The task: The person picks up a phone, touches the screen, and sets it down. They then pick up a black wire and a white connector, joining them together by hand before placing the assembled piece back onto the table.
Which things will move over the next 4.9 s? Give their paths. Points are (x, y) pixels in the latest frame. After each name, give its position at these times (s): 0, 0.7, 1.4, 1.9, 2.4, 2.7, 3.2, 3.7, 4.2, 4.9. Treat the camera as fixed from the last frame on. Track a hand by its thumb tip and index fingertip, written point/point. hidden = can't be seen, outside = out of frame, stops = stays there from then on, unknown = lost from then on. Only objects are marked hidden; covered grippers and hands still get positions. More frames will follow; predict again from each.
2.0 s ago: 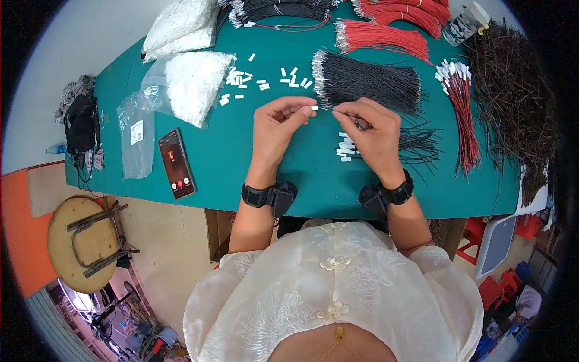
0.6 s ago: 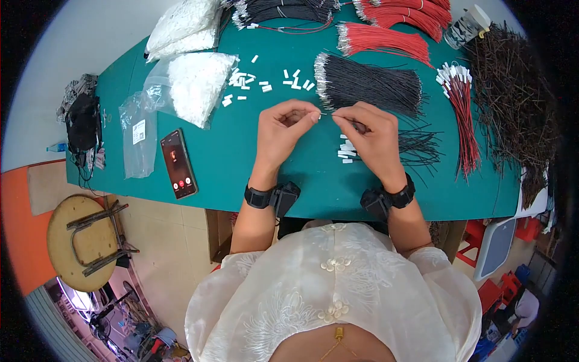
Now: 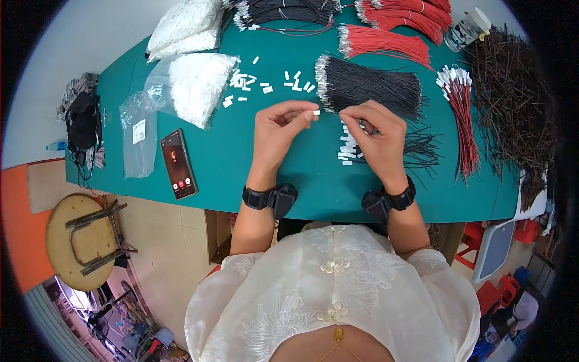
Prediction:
small white connector: (316, 112) (315, 111) (319, 115) (314, 113) (318, 117) (321, 117) (326, 118) (328, 116) (328, 118) hidden
left hand: (312, 113)/(314, 104) (308, 111)/(310, 106) (314, 115)/(313, 112) (308, 111)/(309, 111) (312, 114)/(311, 116) (316, 116)/(314, 117) (321, 117)/(320, 117) (322, 114)/(323, 116) (323, 115)/(324, 116) (307, 93)/(311, 79)
right hand: (345, 116)/(345, 111) (344, 119)/(344, 113) (343, 118)/(344, 114) (344, 120)/(344, 116) (339, 124)/(340, 118) (340, 124)/(342, 118) (340, 122)/(342, 118) (341, 120)/(344, 116) (342, 123)/(345, 118) (359, 108)/(359, 102)

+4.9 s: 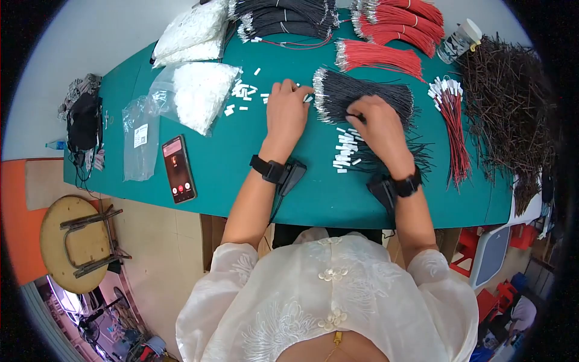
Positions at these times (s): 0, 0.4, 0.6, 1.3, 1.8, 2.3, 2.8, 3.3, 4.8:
small white connector: hidden hidden (303, 95) (307, 114) (303, 116) (316, 127) (317, 130) (319, 132) (309, 119)
thin black wire: hidden hidden (340, 102) (330, 122) (330, 123) (329, 125) (329, 127) (330, 128) (333, 124)
left hand: (304, 104)/(309, 90) (306, 107)/(306, 98) (301, 105)/(301, 97) (304, 116)/(305, 104) (303, 115)/(303, 108) (312, 125)/(311, 120) (313, 127)/(313, 122) (315, 127)/(314, 122) (308, 123)/(306, 112)
right hand: (353, 118)/(354, 112) (345, 107)/(347, 103) (346, 105)/(347, 101) (335, 127)/(335, 122) (334, 128)/(335, 122) (333, 129)/(333, 123) (333, 132)/(334, 127) (335, 130)/(336, 126) (339, 128)/(340, 125)

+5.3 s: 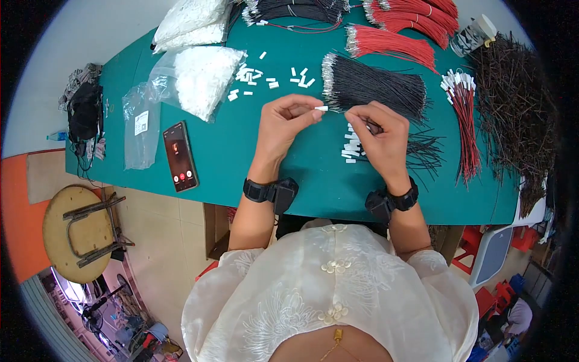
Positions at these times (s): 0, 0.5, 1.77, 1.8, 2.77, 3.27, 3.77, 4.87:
small white connector: (321, 109) (321, 109) (322, 112) (322, 113) (324, 115) (325, 116) (328, 121) hidden
thin black wire: (345, 112) (345, 113) (345, 116) (345, 116) (345, 116) (342, 118) (338, 122) hidden

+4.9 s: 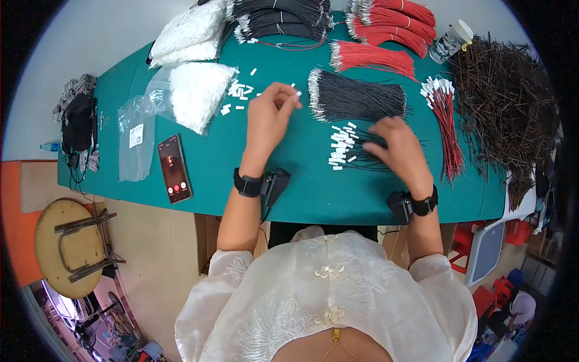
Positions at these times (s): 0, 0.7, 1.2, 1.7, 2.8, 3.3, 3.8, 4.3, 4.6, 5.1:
small white connector: (299, 93) (308, 110) (311, 110) (320, 118) (319, 115) (319, 115) (321, 117) (323, 120) (324, 121) (320, 117)
thin black wire: hidden (351, 86) (347, 106) (330, 119) stops
left hand: (298, 101)/(295, 97) (306, 111)/(308, 106) (310, 111)/(311, 110) (315, 114)/(317, 112) stops
right hand: (372, 139)/(375, 128) (354, 87)/(356, 83) (357, 110)/(353, 104) (333, 123)/(332, 116) (341, 123)/(341, 116) (341, 122)/(341, 116) unknown

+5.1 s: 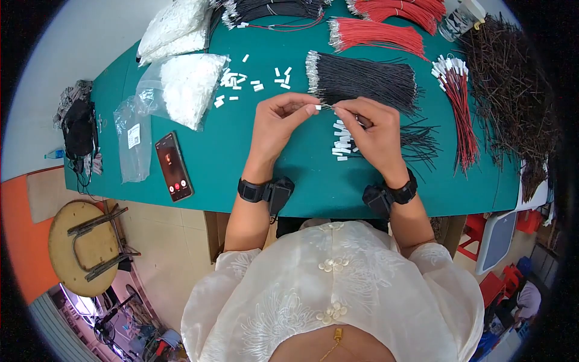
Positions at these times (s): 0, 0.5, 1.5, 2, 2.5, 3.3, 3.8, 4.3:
small white connector: (318, 107) (317, 106) (323, 111) (325, 113) (326, 114) (338, 115) hidden hidden
thin black wire: (333, 107) (335, 110) (333, 113) (331, 115) (332, 116) (360, 119) hidden hidden
left hand: (313, 107)/(316, 99) (311, 106)/(314, 98) (317, 114)/(319, 106) (320, 116)/(321, 110) (321, 114)/(321, 109) (317, 108)/(316, 101) (286, 96)/(278, 92) (171, 197)/(154, 192)
right hand: (339, 111)/(339, 105) (339, 112)/(341, 107) (338, 115)/(341, 110) (337, 116)/(339, 113) (336, 117)/(337, 114) (355, 115)/(357, 110) (364, 117)/(366, 112) (357, 113)/(359, 108)

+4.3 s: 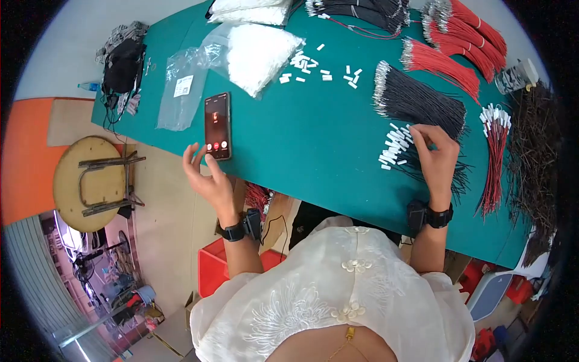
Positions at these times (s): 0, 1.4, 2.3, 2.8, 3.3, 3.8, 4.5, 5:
small white connector: hidden hidden hidden (352, 64) (370, 92) (380, 100) (392, 118) (388, 111)
thin black wire: hidden hidden hidden (414, 94) (416, 95) (408, 115) (402, 122) (407, 121)
left hand: (212, 153)/(196, 142) (265, 120)/(260, 106) (346, 69)/(343, 61) (353, 68)/(350, 66) (371, 95)/(373, 90) (379, 101)/(379, 100) (389, 117)/(391, 114) (387, 114)/(393, 104)
right hand: (414, 130)/(416, 126) (418, 130)/(419, 126) (413, 90)/(417, 87) (416, 96)/(418, 92) (419, 96)/(420, 92) (412, 122)/(414, 116) (403, 127)/(405, 121) (411, 126)/(414, 121)

